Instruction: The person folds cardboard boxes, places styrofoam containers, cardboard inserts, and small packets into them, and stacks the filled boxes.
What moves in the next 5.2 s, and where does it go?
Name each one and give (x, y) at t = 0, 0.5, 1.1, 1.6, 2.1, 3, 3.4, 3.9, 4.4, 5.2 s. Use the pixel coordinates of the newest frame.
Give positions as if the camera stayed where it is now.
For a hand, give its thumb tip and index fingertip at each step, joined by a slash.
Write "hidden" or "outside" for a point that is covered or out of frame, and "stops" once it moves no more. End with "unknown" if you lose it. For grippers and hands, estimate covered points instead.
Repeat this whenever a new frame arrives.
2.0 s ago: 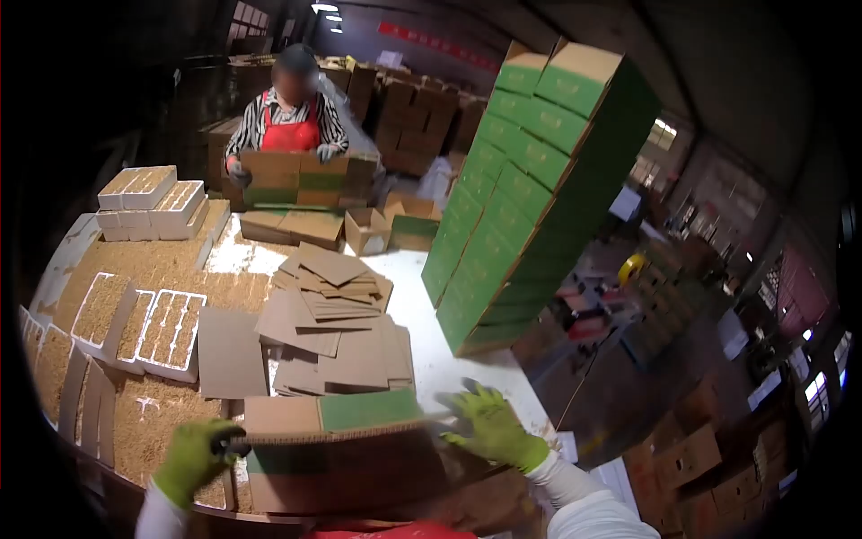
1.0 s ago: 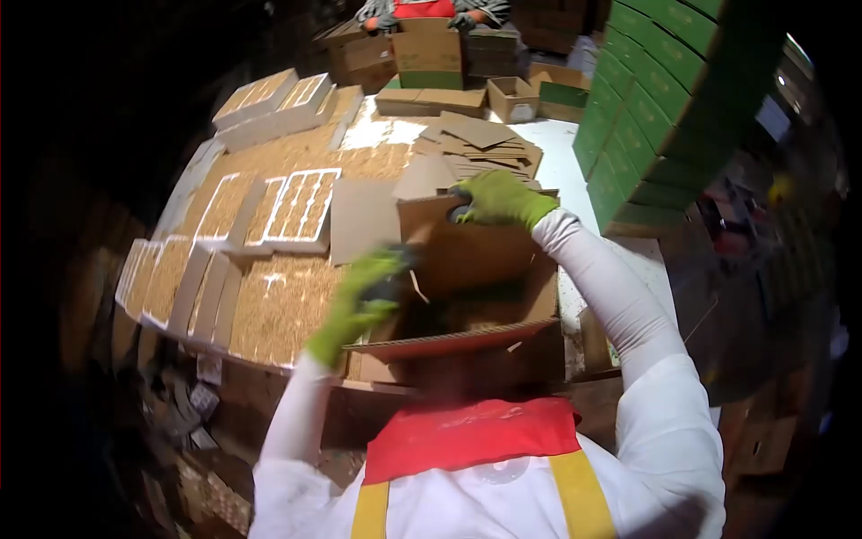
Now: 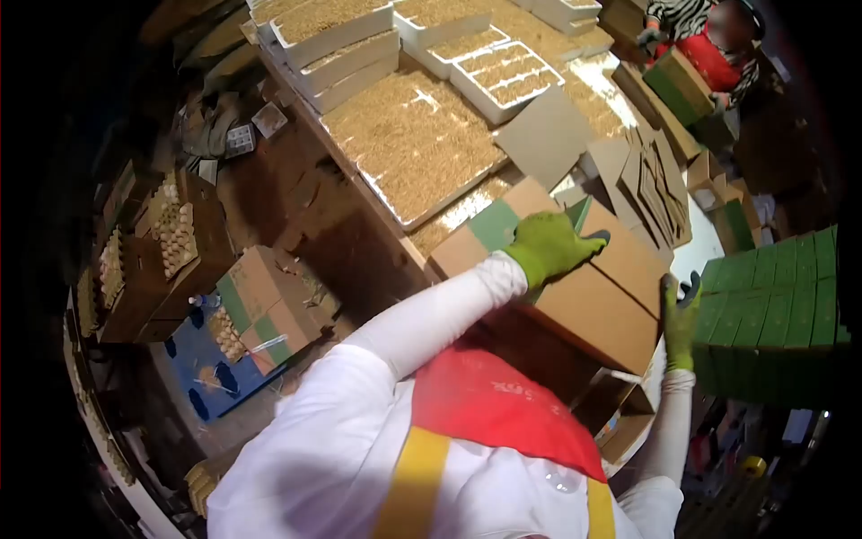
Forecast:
green and brown cardboard box: (593, 296) (589, 301) (583, 291) (581, 292) (592, 296) (592, 296) (592, 296) (592, 296) (592, 296) (629, 310)
styrofoam tray filled with husks: (411, 141) (411, 141) (411, 141) (413, 138) (632, 211) (618, 304) (585, 316) (563, 289) (563, 289) hidden
cardboard insert sheet: (545, 137) (545, 137) (545, 137) (545, 137) (545, 137) (545, 137) (545, 137) (554, 124) (600, 111) (628, 308)
left hand: (598, 250)/(559, 211) (556, 274)/(533, 250) (401, 185)/(361, 204) (381, 167)/(382, 166) (567, 163)/(579, 142) (570, 234)/(595, 204) (569, 187)/(567, 152) (523, 132)/(513, 118) (557, 126)/(551, 113) (572, 299)/(609, 302)
right hand: (665, 290)/(685, 275) (591, 396)/(614, 377) (633, 298)/(671, 273) (667, 304)/(691, 287) (673, 323)/(699, 310) (683, 338)/(683, 326) (644, 326)/(657, 326) (665, 344)/(678, 341) (616, 411)/(617, 417) (671, 363)/(685, 348)

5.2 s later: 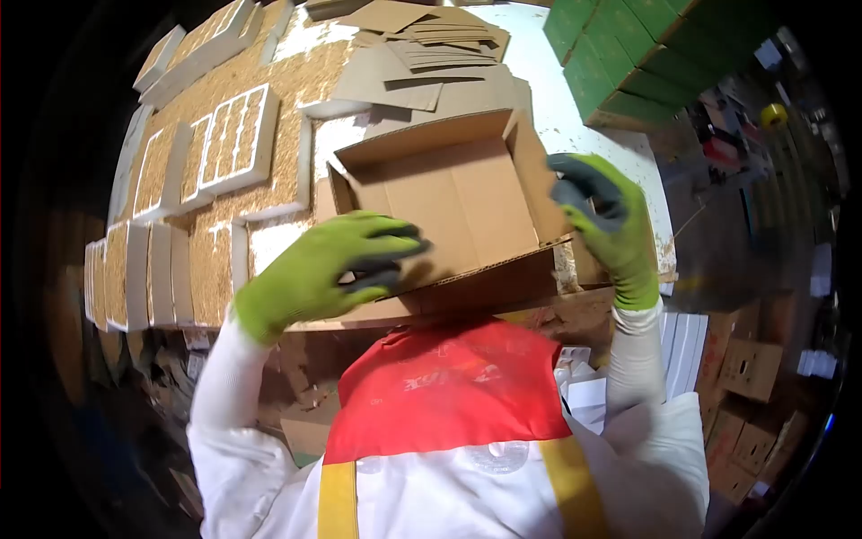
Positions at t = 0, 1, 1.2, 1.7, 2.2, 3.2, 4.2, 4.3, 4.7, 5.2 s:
green and brown cardboard box: (447, 213) (602, 139) (641, 135) (642, 146) stops
green and brown cardboard box: (316, 292) (316, 292) (316, 292) (316, 292) (425, 214) (374, 198) (390, 196) (400, 203) (409, 143) (386, 229)
cardboard insert sheet: (444, 213) (614, 148) (650, 127) (646, 162) stops
left hand: (383, 280)/(415, 239) (529, 104)/(531, 114) (591, 106)/(569, 85) (601, 154)/(577, 147) (357, 295)/(306, 269) (508, 332)/(535, 263) (364, 202)/(303, 137) (346, 185)/(270, 157) (360, 261)/(295, 195) (329, 258)/(300, 233)
right hand: (560, 192)/(556, 162) (633, 148)/(640, 127) (674, 149)/(670, 136) (684, 187)/(684, 186) (516, 269)/(553, 243) (372, 132)/(367, 100) (441, 71)/(450, 24) (449, 130)/(478, 69) (561, 177)/(532, 183) (400, 84)/(392, 59)

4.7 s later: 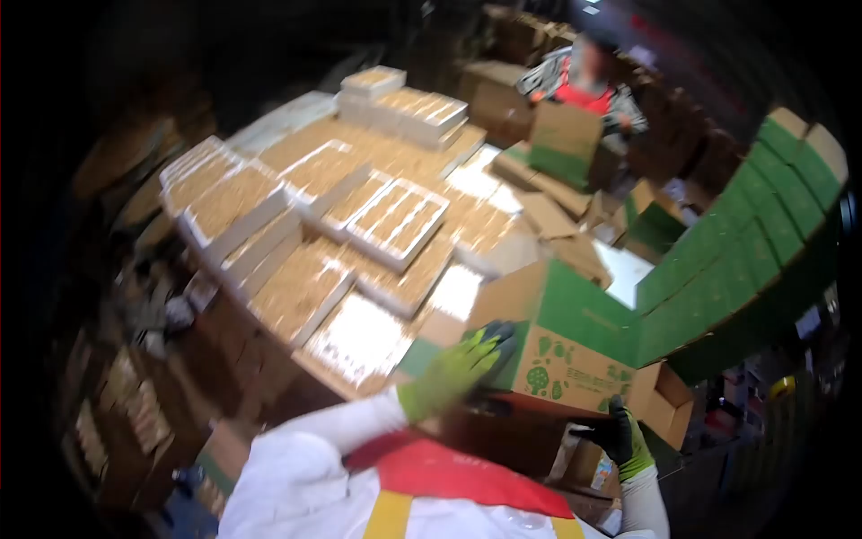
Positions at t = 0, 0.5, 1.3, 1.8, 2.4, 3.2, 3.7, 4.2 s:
green and brown cardboard box: (555, 344) (505, 390) (503, 384) (482, 377) stops
ribbed styrofoam tray filled with husks: (397, 220) (397, 220) (412, 257) (536, 341) (523, 384) (473, 386) stops
cardboard insert sheet: (519, 270) (519, 270) (519, 270) (519, 270) (519, 270) (532, 281) (432, 227) (488, 246)
left hand: (495, 391)/(496, 333) (453, 373)/(435, 341) (448, 361)/(434, 331) (437, 358)/(436, 326) (433, 358)/(442, 332) (504, 258)/(503, 259) (378, 246)/(379, 226) (412, 262)/(419, 236)
right hand: (614, 402)/(591, 399) (559, 300)/(563, 280) (445, 263)/(445, 258) (587, 366)/(588, 354) (572, 395)/(580, 370) (523, 407)/(534, 401) (610, 458)/(620, 461) (640, 454)/(637, 448)

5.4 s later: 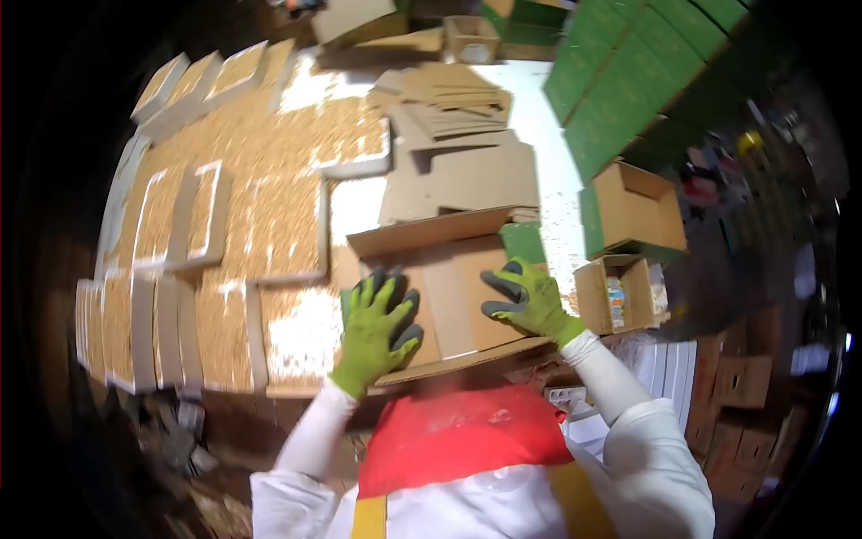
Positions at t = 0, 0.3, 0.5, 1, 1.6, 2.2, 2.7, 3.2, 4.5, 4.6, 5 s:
green and brown cardboard box: (444, 299) (441, 286) (502, 245) (544, 178) (593, 182) (640, 206) (629, 210) (632, 220) stops
green and brown cardboard box: (523, 243) (523, 243) (523, 243) (523, 243) (523, 243) (523, 243) (523, 243) (523, 243) (432, 277) (441, 267) (445, 263)
cardboard insert sheet: (448, 305) (439, 292) (512, 258) (570, 215) (610, 185) (643, 217) (640, 224) (647, 216) hidden hidden hidden
small cardboard box of packets: (616, 294) (616, 294) (616, 294) (605, 291) (595, 312) stops
left hand: (409, 336)/(401, 290) (377, 295)/(358, 279) (424, 268)/(424, 257) (521, 217)/(524, 197) (551, 195)/(540, 185) (600, 200)/(585, 199) (588, 226)/(572, 209) (479, 277)/(457, 249) (491, 404)/(495, 375) (428, 415)/(420, 367) (396, 331)/(393, 290)
right hand: (492, 312)/(498, 276) (494, 293)/(512, 257) (587, 263)/(585, 236) (623, 335)/(616, 330) (685, 249)/(686, 235) (671, 274)/(662, 267) (664, 242)/(656, 236) (687, 285)/(681, 276) (420, 227)/(404, 196) (389, 239)/(377, 206) (518, 259)/(504, 167)

